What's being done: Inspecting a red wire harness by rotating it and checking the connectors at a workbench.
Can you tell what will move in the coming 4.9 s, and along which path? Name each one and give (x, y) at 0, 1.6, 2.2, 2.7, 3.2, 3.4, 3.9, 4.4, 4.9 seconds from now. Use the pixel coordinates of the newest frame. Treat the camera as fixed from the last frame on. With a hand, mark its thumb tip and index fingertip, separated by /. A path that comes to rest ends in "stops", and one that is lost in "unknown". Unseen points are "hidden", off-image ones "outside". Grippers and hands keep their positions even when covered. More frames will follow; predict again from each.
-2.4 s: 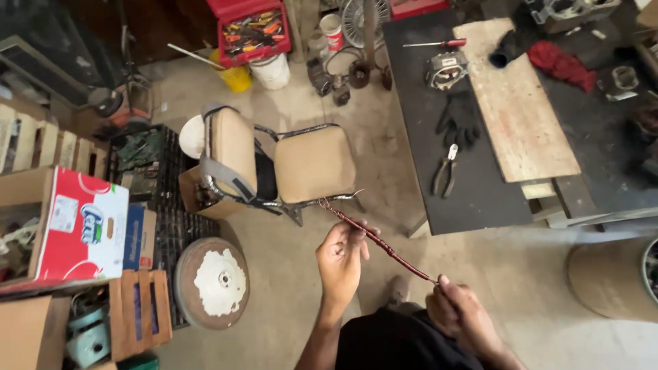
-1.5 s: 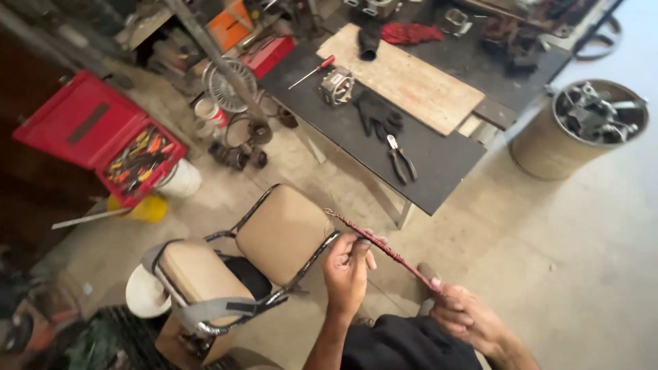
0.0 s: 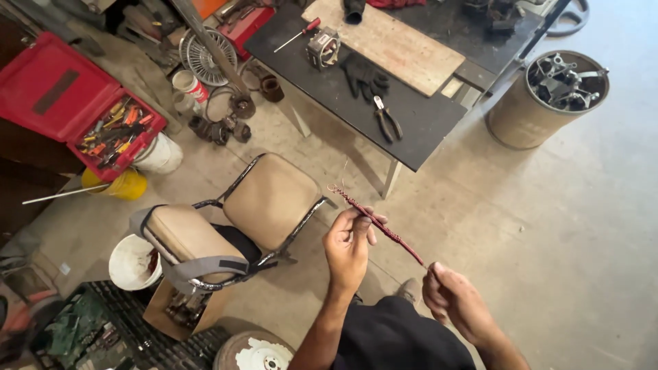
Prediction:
red twisted copper wire bundle: (382, 227) (350, 204) (330, 191) (315, 188) (308, 188) (312, 185) (320, 160) (334, 105) (346, 72)
left hand: (365, 215)/(371, 212) (322, 179)/(332, 182) (308, 174)/(316, 175) (290, 168)/(299, 171) (283, 167)/(290, 167) (286, 166)/(295, 167) (299, 143)/(304, 145) (316, 88)/(323, 87) (334, 56)/(342, 57)
right hand: (435, 267)/(437, 286) (400, 240)/(420, 269) (379, 234)/(390, 263) (367, 229)/(372, 251) (352, 240)/(349, 235) (357, 225)/(363, 246) (375, 194)/(370, 226) (391, 139)/(383, 167) (392, 102)/(382, 112)

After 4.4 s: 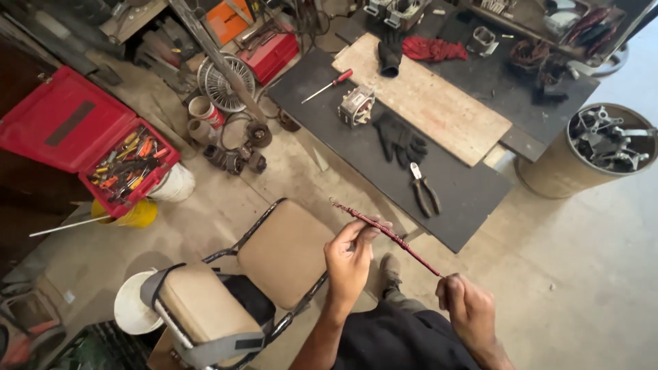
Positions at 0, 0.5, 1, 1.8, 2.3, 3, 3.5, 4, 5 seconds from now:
red twisted copper wire bundle: (390, 233) (402, 188) (411, 173) (366, 167) (360, 177) stops
left hand: (375, 228)/(381, 220) (393, 179)/(400, 177) (397, 164)/(399, 157) (353, 152)/(359, 151) (348, 162)/(357, 165) (350, 168)/(356, 167) (348, 168)/(355, 169) (349, 168)/(356, 171) (346, 169)/(350, 169)
right hand: (455, 276)/(442, 304) (455, 225)/(440, 232) (464, 195)/(480, 225) (412, 214)/(409, 215) (411, 215)/(406, 240) (413, 223)/(409, 232) (413, 223)/(406, 242) (418, 223)/(409, 242) (410, 223)/(409, 228)

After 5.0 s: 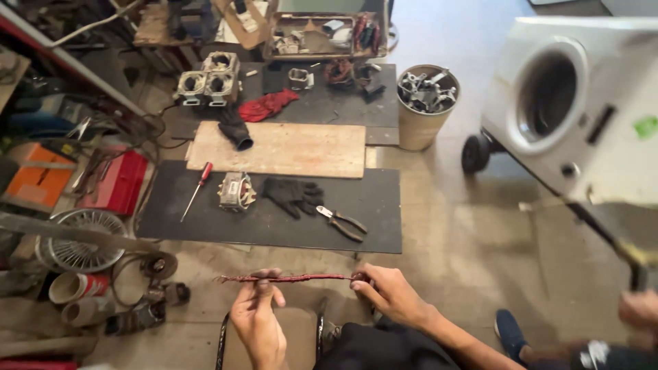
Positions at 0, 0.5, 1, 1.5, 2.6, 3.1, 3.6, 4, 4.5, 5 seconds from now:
left hand: (266, 280)/(270, 275) (268, 277)/(269, 272) (267, 274)/(273, 271) (268, 274)/(277, 263) (266, 276)/(279, 273) (268, 273)/(274, 268) (275, 276)/(283, 266) (268, 273)/(275, 267) stops
right hand: (354, 282)/(356, 285) (353, 281)/(353, 290) (354, 278)/(360, 293) (355, 277)/(392, 299) (362, 277)/(384, 312) (356, 280)/(359, 293) (358, 280)/(387, 297) (360, 278)/(360, 289) (362, 277)/(365, 292) (360, 268)/(372, 299)

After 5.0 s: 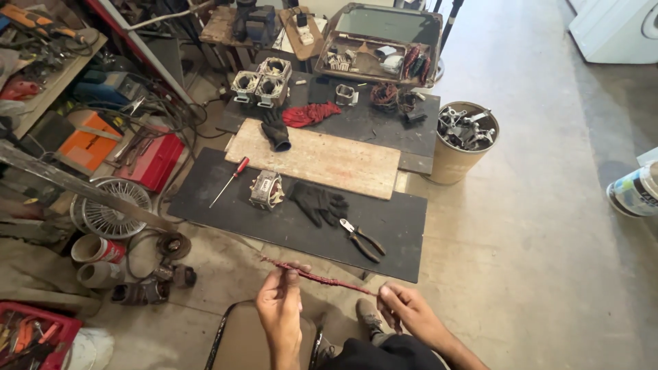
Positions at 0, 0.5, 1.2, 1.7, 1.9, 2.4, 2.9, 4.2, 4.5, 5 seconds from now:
red twisted copper wire bundle: (320, 280) (320, 280) (320, 278) (321, 278) (314, 273) (323, 278) (319, 274) (320, 276) (322, 273) (320, 263)
left hand: (292, 269)/(300, 264) (294, 272)/(308, 267) (293, 269)/(301, 266) (292, 268)/(303, 262) (287, 267)/(295, 264) (291, 267)/(302, 262) (287, 265)/(302, 278) (287, 266)/(299, 264) (290, 263)/(298, 253) (291, 259)/(300, 254)
right hand: (382, 286)/(388, 320) (383, 285)/(403, 317) (381, 291)/(393, 319) (380, 287)/(402, 321) (378, 292)/(373, 297) (381, 291)/(403, 318) (381, 290)/(384, 315) (382, 289)/(383, 315) (377, 291)/(393, 322) (378, 288)/(375, 283)

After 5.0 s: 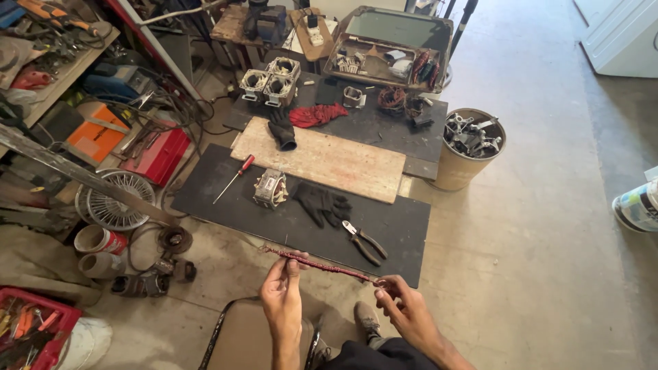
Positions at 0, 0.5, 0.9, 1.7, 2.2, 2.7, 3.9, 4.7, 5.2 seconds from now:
red twisted copper wire bundle: (321, 265) (319, 270) (321, 268) (325, 267) (327, 264) (328, 255) (363, 215) (357, 212) (352, 192)
left hand: (293, 260)/(301, 255) (292, 260)/(301, 258) (292, 260)/(301, 257) (297, 258)/(305, 255) (297, 257)/(300, 257) (306, 246)/(317, 247) (338, 206)/(343, 206) (335, 200)/(341, 200) (326, 178)/(331, 179)
right hand: (378, 292)/(376, 288) (379, 290)/(387, 323) (379, 284)/(385, 304) (378, 283)/(388, 305) (380, 282)/(381, 278) (378, 267)/(388, 286) (412, 222)/(431, 249) (405, 224)/(432, 244) (399, 208)/(397, 209)

